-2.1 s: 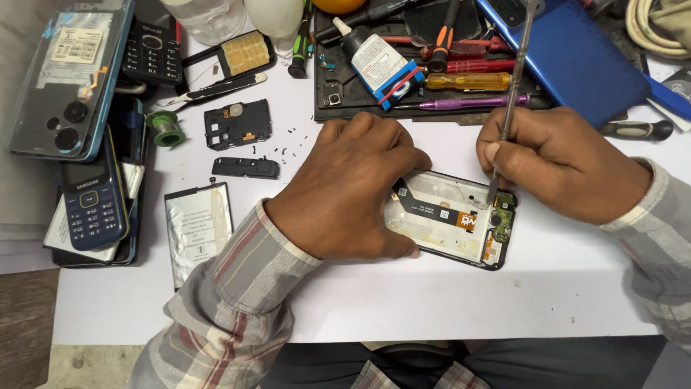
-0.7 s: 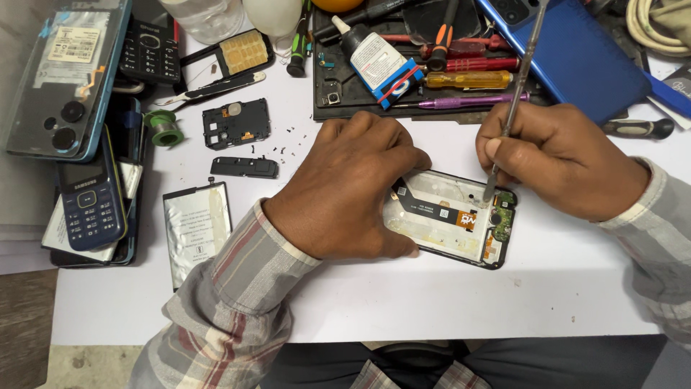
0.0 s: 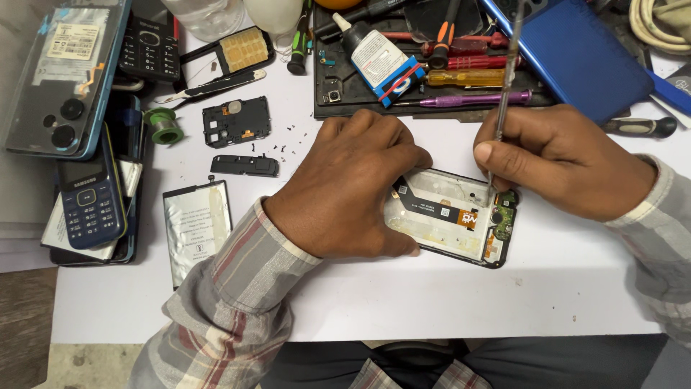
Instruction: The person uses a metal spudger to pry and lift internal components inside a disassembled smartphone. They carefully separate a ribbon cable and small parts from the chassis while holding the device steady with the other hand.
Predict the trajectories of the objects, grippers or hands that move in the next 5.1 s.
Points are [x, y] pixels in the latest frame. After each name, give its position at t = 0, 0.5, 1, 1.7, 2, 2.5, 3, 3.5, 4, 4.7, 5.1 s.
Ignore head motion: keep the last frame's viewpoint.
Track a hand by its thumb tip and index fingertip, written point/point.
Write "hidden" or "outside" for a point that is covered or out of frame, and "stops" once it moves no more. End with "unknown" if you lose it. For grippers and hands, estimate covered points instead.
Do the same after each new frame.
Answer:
metal spudger: [506, 91] [506, 91] [499, 91] [502, 91] [505, 92] [546, 91] [566, 93] [572, 88] [568, 87] stops
left hand: [409, 251]/[423, 168] [408, 251]/[425, 168] [408, 252]/[424, 167] [408, 254]/[424, 168] [408, 254]/[424, 168] [453, 233]/[449, 182] [454, 202]/[446, 187] [443, 171]/[432, 167] [416, 135]/[400, 139] [434, 180]/[434, 173] [437, 181]/[437, 173]
right hand: [482, 155]/[484, 168] [484, 155]/[481, 164] [481, 157]/[480, 168] [481, 153]/[485, 167] [482, 151]/[485, 166] [520, 131]/[500, 153] [517, 143]/[488, 149] [526, 124]/[493, 136] [533, 118]/[503, 124] [524, 119]/[504, 128] [522, 115]/[505, 130]

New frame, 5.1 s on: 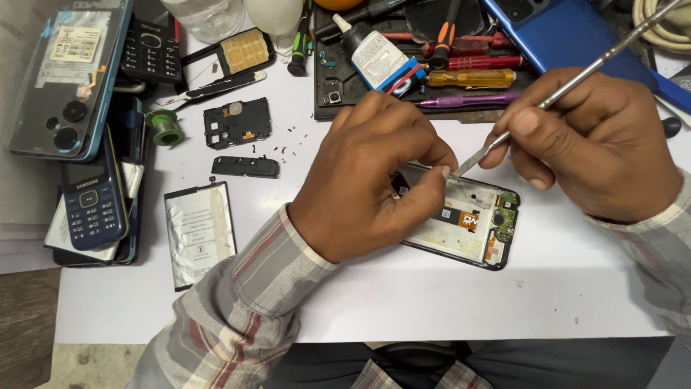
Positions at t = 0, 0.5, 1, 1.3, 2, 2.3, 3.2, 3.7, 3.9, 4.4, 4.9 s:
left hand: [438, 182]/[438, 174] [443, 185]/[439, 177] [442, 189]/[435, 176] [442, 187]/[434, 173] [460, 193]/[457, 180] [454, 187]/[451, 177] [448, 177]/[448, 171] [465, 185]/[457, 179] [459, 178]/[450, 171] [424, 135]/[412, 143] [405, 119]/[401, 114]
right hand: [524, 115]/[507, 130] [525, 112]/[508, 129] [522, 119]/[504, 136] [521, 126]/[502, 137] [524, 121]/[506, 134] [524, 124]/[504, 139] [527, 124]/[504, 138] [520, 129]/[501, 143] [519, 133]/[499, 148] [532, 115]/[506, 124] [534, 98]/[508, 107]

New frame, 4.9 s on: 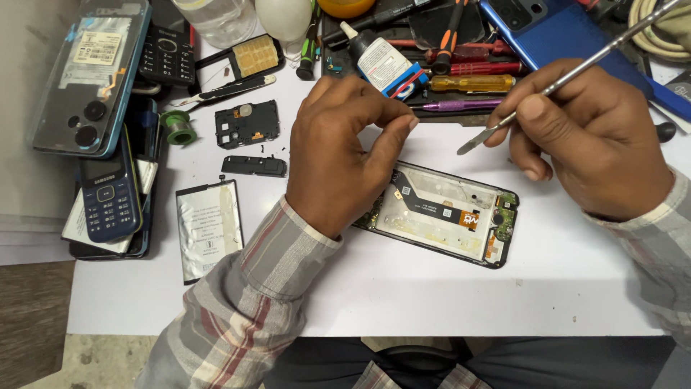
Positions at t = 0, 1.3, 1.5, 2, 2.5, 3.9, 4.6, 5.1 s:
metal spudger: [564, 80] [574, 104] [575, 111] [567, 112] [563, 97] [564, 97] stops
left hand: [408, 122]/[404, 117] [450, 168]/[449, 156] [450, 172]/[445, 165] [453, 183]/[444, 176] [449, 187]/[440, 181] [458, 188]/[442, 183] [438, 158]/[425, 153] [445, 157]/[450, 137]
right hand: [533, 103]/[509, 112] [502, 150]/[488, 143] [496, 158]/[484, 149] [500, 163]/[489, 157] [533, 128]/[515, 135] [528, 131]/[511, 143] [544, 120]/[521, 131] [543, 124]/[520, 130]

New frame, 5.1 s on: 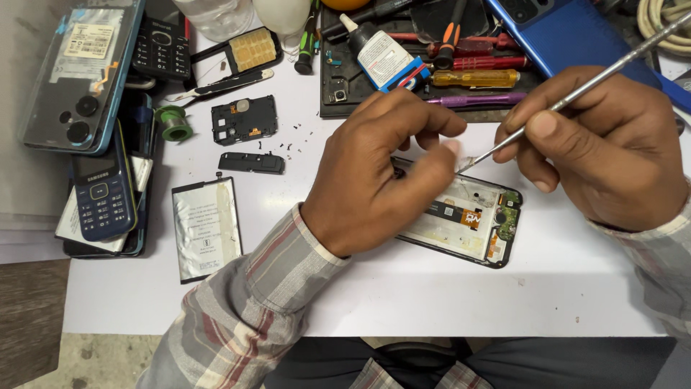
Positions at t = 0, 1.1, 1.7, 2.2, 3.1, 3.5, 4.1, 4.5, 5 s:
metal spudger: [574, 95] [578, 93] [575, 99] [592, 81] [588, 76] [613, 58] stops
left hand: [447, 154]/[452, 134] [457, 142]/[442, 154] [451, 140]/[435, 149] [432, 123]/[417, 132] [425, 126]/[407, 112] [463, 220]/[464, 207] [463, 196]/[456, 189] [463, 203]/[458, 189] [454, 192]/[455, 185]
right hand: [547, 121]/[523, 126] [541, 120]/[514, 121] [543, 122]/[513, 122] [576, 96]/[551, 92] [571, 88]/[545, 94] [600, 62]/[576, 77] [599, 61]/[575, 77] [598, 58]/[573, 78] [597, 60]/[573, 83]

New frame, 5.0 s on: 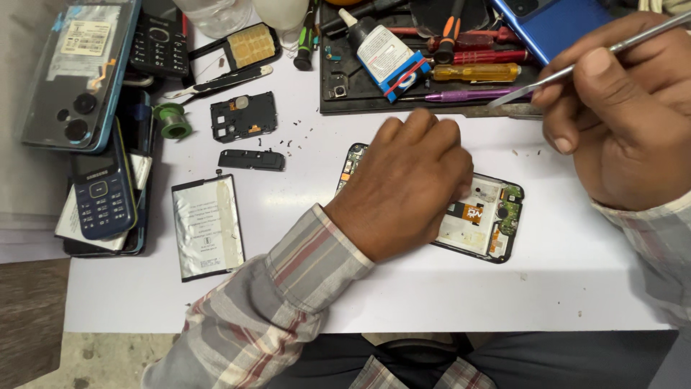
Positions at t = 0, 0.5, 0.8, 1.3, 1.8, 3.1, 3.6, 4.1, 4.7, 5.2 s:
metal spudger: [613, 50] [586, 67] [576, 85] [587, 84] [583, 92] [583, 92] [586, 81] [591, 80] [600, 64] [585, 91]
left hand: [455, 188]/[456, 180] [427, 119]/[419, 110] [449, 119]/[455, 111] [456, 142]/[457, 130] [450, 151]/[458, 125] [452, 159]/[466, 137] [434, 102]/[437, 117] [468, 140]/[463, 142] [434, 119]/[413, 117] [476, 151]/[470, 149]
right hand: [599, 53]/[575, 76] [574, 79]/[549, 77] [556, 107]/[533, 99] [551, 99]/[529, 99] [559, 105]/[535, 103] [554, 108]/[536, 111] [568, 86]/[549, 102] [561, 89]/[545, 104] [578, 66]/[562, 87] [527, 112]/[513, 118]

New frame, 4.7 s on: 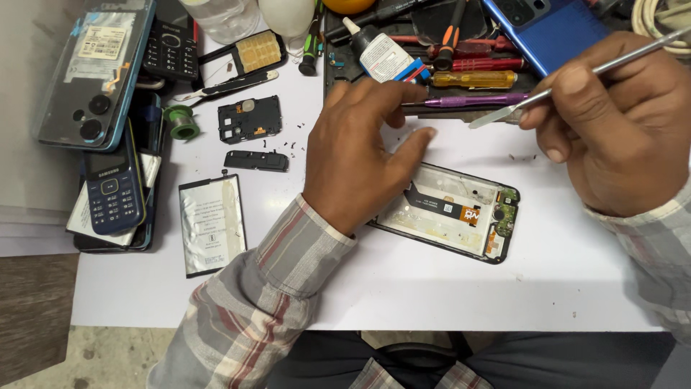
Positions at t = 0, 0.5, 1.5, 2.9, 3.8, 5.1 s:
metal spudger: [594, 72] [580, 98] [576, 101] [583, 74] [473, 143] [483, 147]
left hand: [433, 123]/[413, 121] [474, 155]/[468, 153] [465, 163]/[464, 165] [403, 91]/[410, 72] [337, 71]/[323, 53] [367, 87]/[356, 69]
right hand: [573, 74]/[557, 94] [523, 118]/[511, 123] [532, 130]/[515, 134] [556, 91]/[554, 91] [480, 157]/[474, 139] [485, 140]/[486, 127]

